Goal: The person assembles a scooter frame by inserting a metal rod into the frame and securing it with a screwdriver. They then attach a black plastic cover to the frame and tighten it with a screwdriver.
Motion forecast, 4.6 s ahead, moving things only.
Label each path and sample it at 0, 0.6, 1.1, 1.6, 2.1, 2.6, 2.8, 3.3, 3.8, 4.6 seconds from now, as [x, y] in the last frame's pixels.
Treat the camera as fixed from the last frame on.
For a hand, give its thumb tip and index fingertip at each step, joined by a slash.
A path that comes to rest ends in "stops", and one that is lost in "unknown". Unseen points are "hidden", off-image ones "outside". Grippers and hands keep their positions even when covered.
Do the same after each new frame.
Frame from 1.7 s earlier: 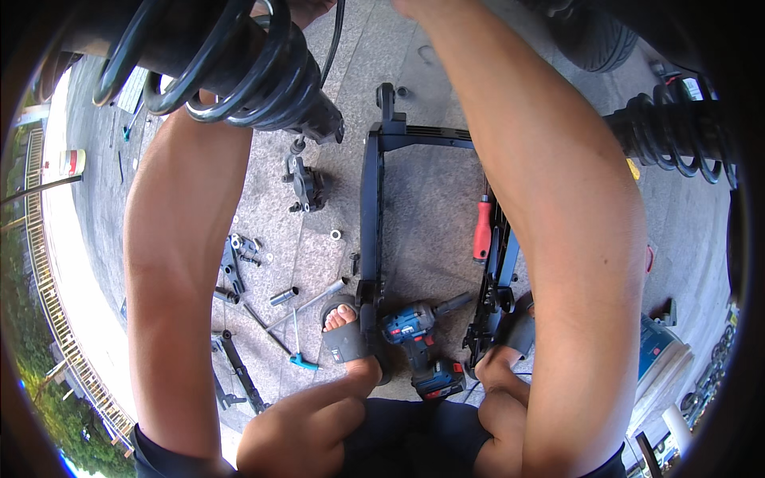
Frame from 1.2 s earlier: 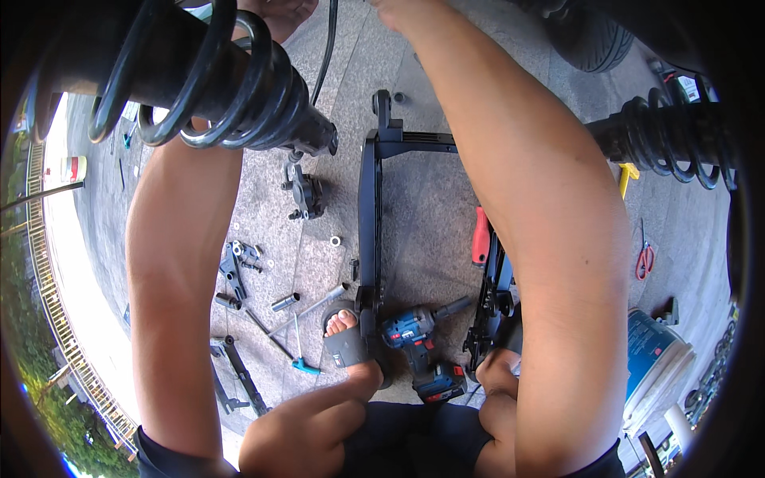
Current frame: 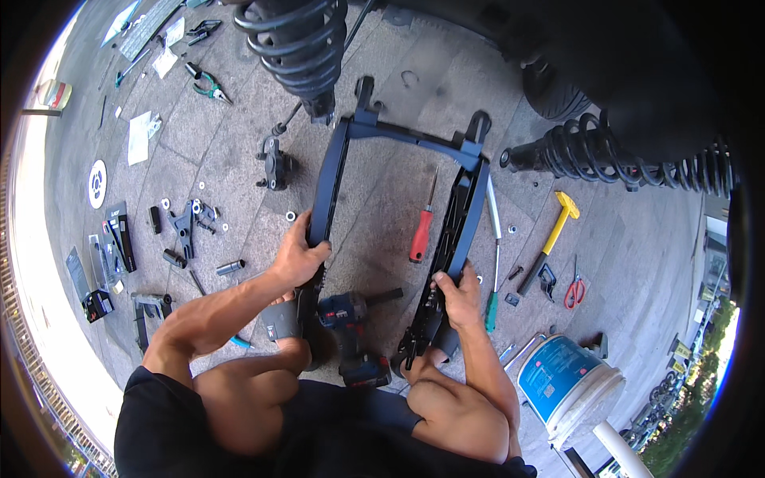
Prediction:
black U-shaped scooter swingarm frame: [416, 137] [437, 63] [446, 46] [448, 46] [445, 46] [454, 49] stops
left hand: [325, 243]/[313, 211] [334, 195]/[324, 160] [337, 181]/[328, 143] stops
right hand: [438, 274]/[445, 260] [468, 225]/[472, 213] [476, 216]/[479, 204] stops

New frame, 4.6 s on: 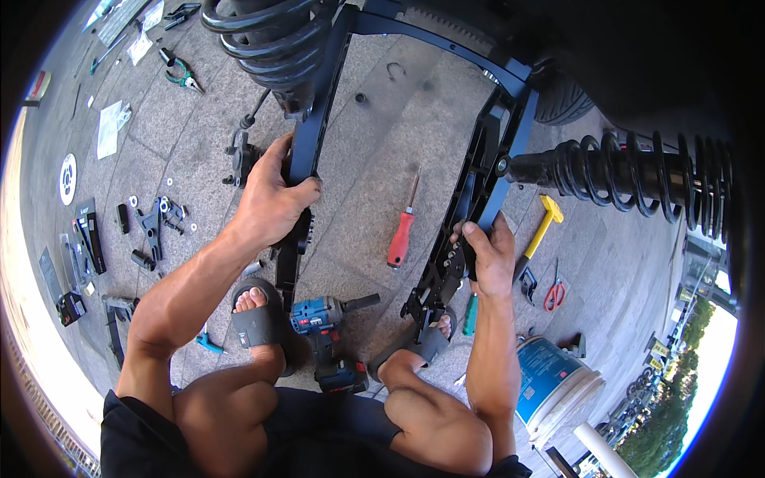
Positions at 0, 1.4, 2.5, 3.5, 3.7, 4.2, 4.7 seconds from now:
black U-shaped scooter swingarm frame: [445, 43] [401, 180] [291, 213] [277, 221] [285, 215] stops
left hand: [317, 183]/[305, 139] [295, 277]/[290, 242] [265, 343]/[248, 317] [301, 348]/[286, 339] [297, 340]/[282, 331] [295, 337]/[278, 331] [289, 330]/[277, 321]
right hand: [468, 224]/[470, 209] [407, 320]/[415, 309] [381, 322]/[384, 303] [404, 294]/[400, 274] [401, 292]/[398, 273] [328, 350]/[345, 320] [329, 348]/[348, 319]

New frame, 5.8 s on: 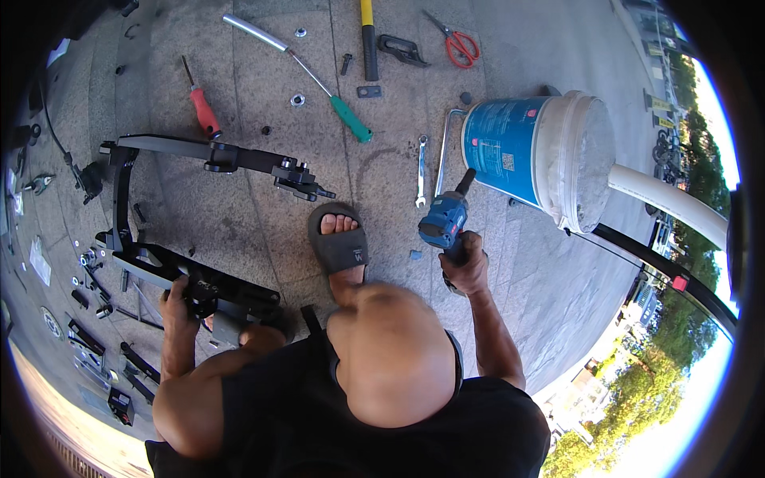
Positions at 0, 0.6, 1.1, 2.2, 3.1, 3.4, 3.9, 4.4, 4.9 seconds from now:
black U-shaped scooter swingarm frame: [121, 197] [121, 201] [118, 205] [123, 210] [140, 240] stops
left hand: [182, 277]/[190, 275] [194, 275]/[196, 272] [207, 270]/[204, 271] [195, 267]/[193, 268] [234, 270]/[242, 272] [237, 296]/[251, 294] [194, 258]/[199, 249] [108, 308]/[105, 307] [56, 286]/[52, 290]
right hand: [443, 257]/[463, 234] [460, 239]/[473, 231] [245, 175]/[236, 131] [260, 171]/[232, 140] [252, 157]/[220, 135] [343, 109]/[344, 75] [362, 133]/[356, 120] [213, 165]/[188, 158] [73, 240]/[66, 232]

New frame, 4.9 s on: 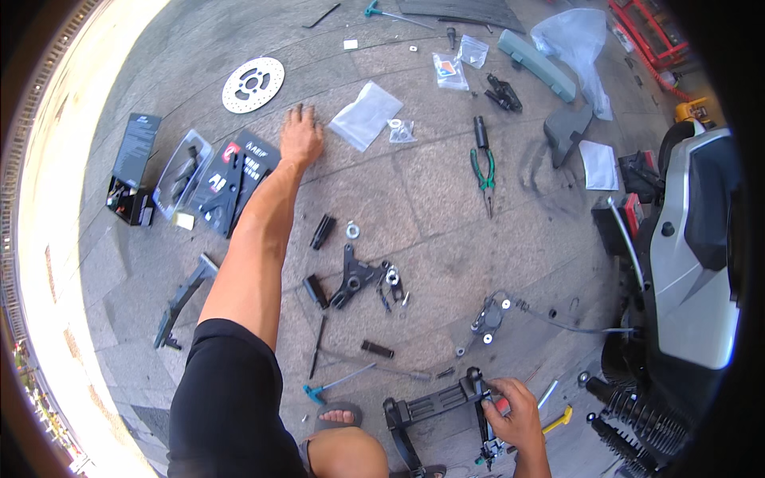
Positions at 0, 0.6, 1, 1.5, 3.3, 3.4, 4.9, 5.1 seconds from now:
black U-shaped scooter swingarm frame: [436, 404] [436, 404] [436, 404] [436, 404] [436, 404] [436, 404] [423, 381] [421, 379]
teal T-handle hex key: [390, 16] [386, 17] [365, 11] [513, 454] outside outside [442, 395] [439, 394]
left hand: [318, 126]/[310, 109] [320, 142]/[307, 121] [315, 134]/[303, 115] [340, 142]/[328, 117] [443, 450]/[439, 443] [446, 449]/[441, 441] [471, 366]/[457, 356] [472, 363]/[455, 355]
right hand: [489, 402]/[494, 383] [417, 36]/[422, 27] [369, 42]/[377, 41] [478, 442]/[480, 436] outside outside [466, 377]/[453, 380] [465, 380]/[454, 382]

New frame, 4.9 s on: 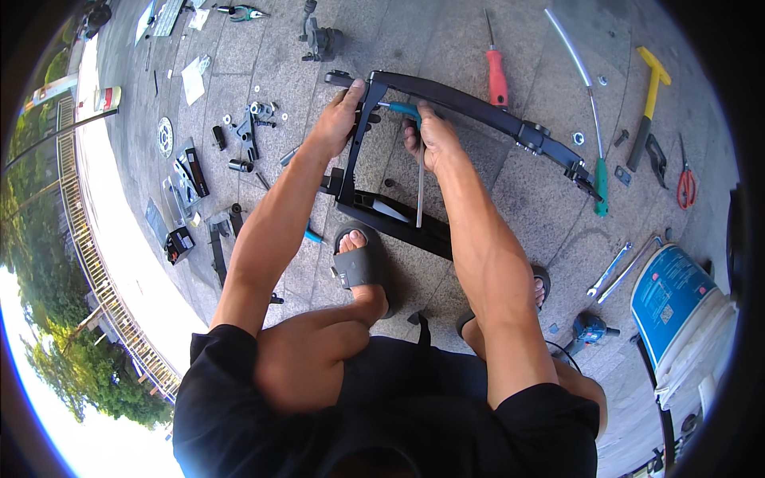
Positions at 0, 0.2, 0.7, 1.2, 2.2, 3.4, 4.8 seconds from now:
teal T-handle hex key: [421, 141] [413, 142] [415, 142] [412, 143] [413, 143] [401, 149] [404, 144]
left hand: [361, 82]/[371, 93] [361, 79]/[373, 94] [366, 81]/[361, 98] [367, 82]/[356, 93] [371, 84]/[361, 97] [357, 79]/[360, 101] [358, 81]/[367, 100]
right hand: [420, 101]/[410, 116] [419, 104]/[415, 117] [416, 107]/[423, 118] [417, 108]/[428, 116] [415, 108]/[426, 114] [403, 115]/[401, 125] [407, 113]/[411, 123]

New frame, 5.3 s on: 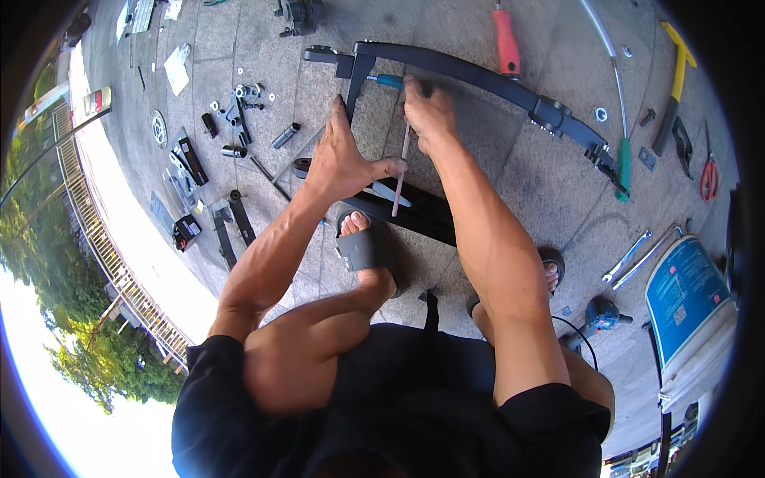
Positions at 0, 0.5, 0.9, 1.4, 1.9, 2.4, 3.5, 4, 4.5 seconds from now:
teal T-handle hex key: [409, 117] [405, 119] [408, 116] [399, 111] [404, 101] [416, 100] [412, 101] [412, 101] [403, 113]
left hand: [400, 171]/[332, 102] [392, 181]/[331, 101] [396, 178]/[334, 101] [336, 68]/[345, 75] [358, 104]/[346, 76] [371, 111]/[346, 80] [429, 129]/[430, 139] [437, 150]/[431, 164] [407, 178]/[400, 179]
right hand: [407, 78]/[410, 89] [404, 73]/[418, 86] [407, 71]/[427, 79] [400, 80]/[396, 83] [406, 74]/[393, 83] [407, 101]/[409, 76] [398, 94]/[406, 85] [399, 91]/[410, 85] [406, 95]/[403, 77]

